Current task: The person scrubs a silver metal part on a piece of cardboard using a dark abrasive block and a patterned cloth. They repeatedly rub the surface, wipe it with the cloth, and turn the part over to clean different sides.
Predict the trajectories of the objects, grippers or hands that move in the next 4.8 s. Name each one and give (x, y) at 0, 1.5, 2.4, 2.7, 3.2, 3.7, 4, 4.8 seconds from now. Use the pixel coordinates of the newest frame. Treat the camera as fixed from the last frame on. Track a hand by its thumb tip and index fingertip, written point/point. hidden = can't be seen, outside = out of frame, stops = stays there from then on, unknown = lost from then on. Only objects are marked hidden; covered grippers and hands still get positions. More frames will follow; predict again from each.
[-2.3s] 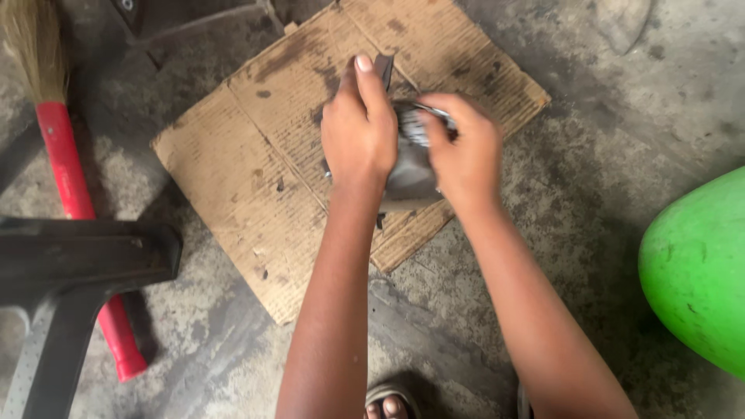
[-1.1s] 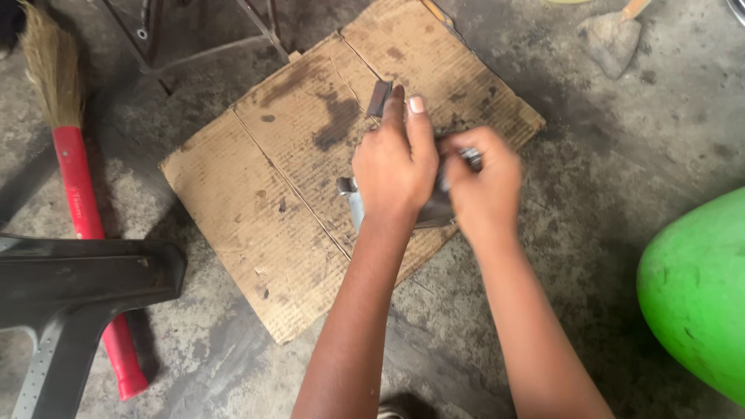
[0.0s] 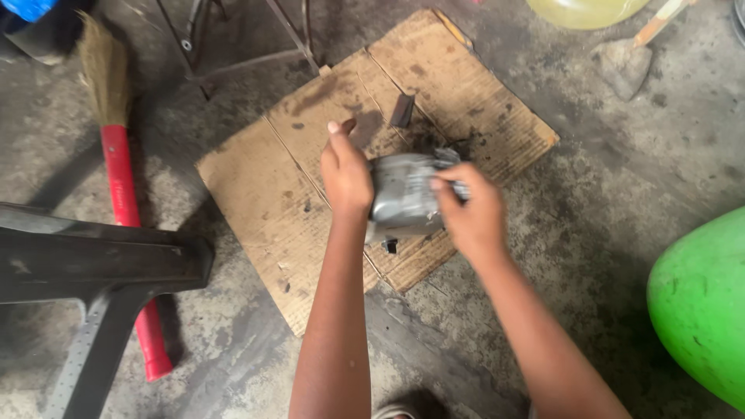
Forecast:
silver metal engine cover: (403, 196) (358, 189) (366, 227) (351, 213) (348, 207) (349, 193) (347, 192) (353, 190)
black and white patterned cloth: (433, 180) (408, 272) stops
dark abrasive block: (402, 111) (402, 111) (374, 162) (365, 178) (357, 161) (344, 139) (359, 152) (368, 151)
left hand: (331, 121)/(354, 117) (259, 155)/(299, 165) (354, 177)/(310, 162) (308, 167)/(310, 178) (308, 165)/(310, 173) (314, 155)/(317, 163) (309, 144)/(311, 157) (311, 138)/(314, 156)
right hand: (437, 189)/(438, 186) (438, 146)/(418, 120) (371, 147)/(362, 139) (375, 183)/(363, 165) (374, 174)/(372, 173) (365, 151)/(385, 150) (376, 169)/(398, 168) (435, 169)/(370, 166)

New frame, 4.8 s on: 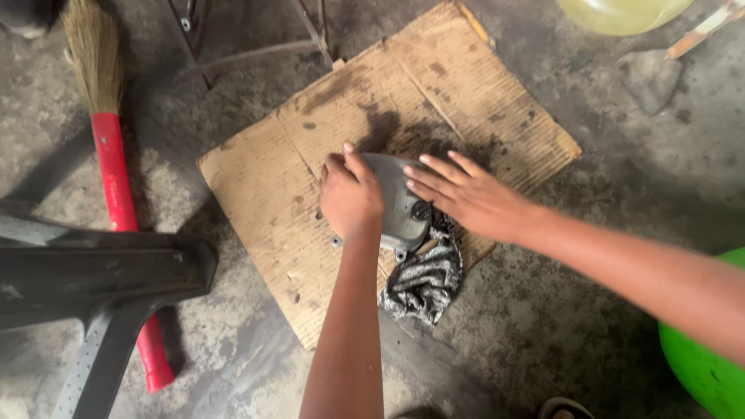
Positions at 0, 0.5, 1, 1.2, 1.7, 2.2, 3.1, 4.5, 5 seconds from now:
dark abrasive block: (417, 175) (417, 175) (380, 148) (423, 172) (425, 178) (437, 164) (434, 175) (441, 179) (432, 167)
right hand: (471, 189)/(405, 180) (476, 185)/(394, 176) (418, 172)/(367, 162) (484, 184)/(406, 177) (416, 187)/(403, 158) (433, 172)/(438, 176) (424, 186)/(442, 187) stops

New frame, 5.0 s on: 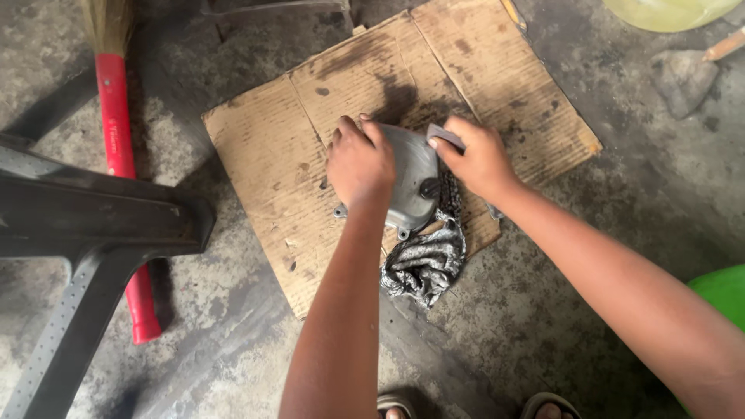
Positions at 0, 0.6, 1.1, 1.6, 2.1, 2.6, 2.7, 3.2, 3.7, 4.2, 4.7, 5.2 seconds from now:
dark abrasive block: (445, 139) (444, 168) (444, 133) (441, 169) (434, 126) (466, 131) (494, 109) (462, 129) (410, 126) (431, 129) (423, 121) (381, 118)
left hand: (364, 120)/(352, 132) (370, 121)/(355, 132) (367, 124)/(354, 136) (367, 124)/(357, 136) (368, 125)/(356, 137) (365, 123)/(360, 137) (366, 124)/(357, 135) (373, 131)/(367, 124) (341, 137)/(319, 120) (343, 140)/(324, 128) (348, 140)/(329, 127) (349, 138)/(330, 123)
right hand: (435, 153)/(448, 157) (430, 156)/(441, 151) (426, 148)/(444, 150) (425, 167)/(436, 173) (422, 147)/(452, 151) (456, 130)/(468, 137) (482, 110)/(484, 121) (465, 135)/(456, 138) (404, 134)/(416, 123) (424, 142)/(442, 146) (409, 127)/(416, 123) (377, 128)/(397, 125)

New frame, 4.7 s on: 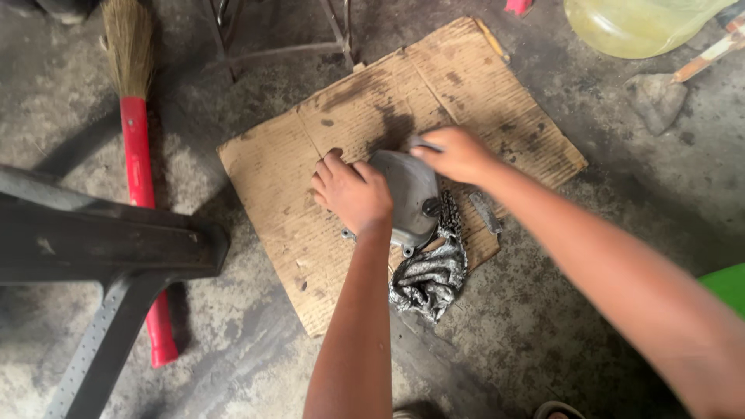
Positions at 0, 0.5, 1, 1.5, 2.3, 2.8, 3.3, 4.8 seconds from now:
dark abrasive block: (424, 145) (386, 144) (387, 152) (381, 148) (389, 162) (382, 155) (419, 175) (422, 149)
right hand: (412, 151)/(418, 148) (383, 153)/(400, 150) (386, 160)/(397, 141) (375, 151)/(386, 110) (379, 167)/(405, 113) (381, 160)/(393, 96) (403, 174)/(433, 121) (426, 155)/(416, 145)

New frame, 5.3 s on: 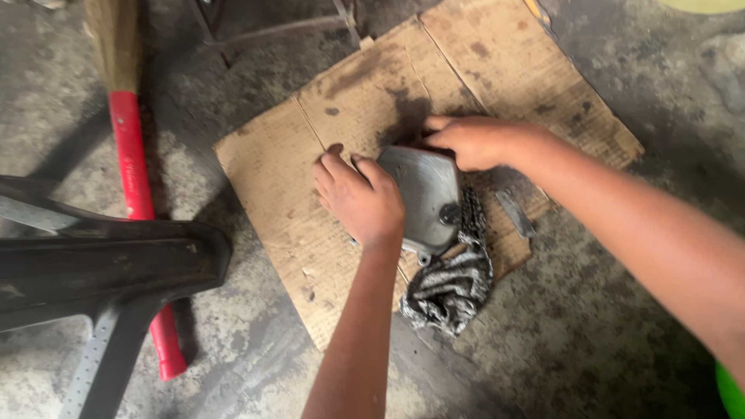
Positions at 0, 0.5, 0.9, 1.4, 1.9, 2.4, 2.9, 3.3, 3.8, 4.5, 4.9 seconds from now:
dark abrasive block: (428, 135) (430, 139) (423, 135) (422, 133) (451, 126) (500, 218) (470, 218) (463, 177) (509, 182) (467, 186) (461, 188)
left hand: (357, 159)/(340, 150) (361, 160)/(353, 153) (360, 159)/(353, 153) (356, 158)/(353, 155) (358, 160)/(352, 152) (360, 159)/(347, 156) (355, 160)/(349, 155) (362, 160)/(358, 156) (363, 158)/(358, 157) (363, 156)/(358, 156) (370, 155)/(364, 149)
right hand: (445, 165)/(426, 156) (454, 142)/(421, 126) (440, 138)/(415, 120) (447, 135)/(424, 112) (445, 145)/(440, 133) (486, 215)/(486, 214) (468, 198)/(461, 204) (459, 166)/(459, 194) (502, 186)/(498, 181) (467, 193)/(464, 192) (461, 191)/(456, 204)

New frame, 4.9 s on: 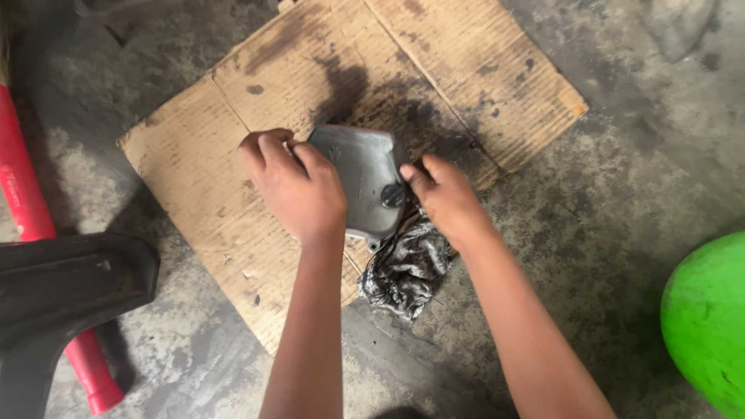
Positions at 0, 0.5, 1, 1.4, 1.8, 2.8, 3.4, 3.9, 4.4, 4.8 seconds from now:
dark abrasive block: (407, 170) (428, 98) (410, 143) (399, 158) (368, 87) (390, 144) (384, 135) (383, 132) (386, 131) (391, 115)
left hand: (299, 148)/(293, 143) (292, 144)/(277, 135) (303, 144)/(276, 132) (309, 125)/(297, 139) (306, 141)/(299, 150) (309, 130)/(295, 143) (315, 144)/(298, 157) (312, 134)/(302, 148) stops
right hand: (407, 173)/(405, 187) (428, 101)/(424, 109) (409, 142)/(405, 142) (394, 161)/(401, 173) (356, 84)/(359, 85) (382, 150)/(382, 145) (379, 137)/(379, 128) (373, 130)/(379, 150) (382, 138)/(392, 160) (386, 116)/(398, 124)

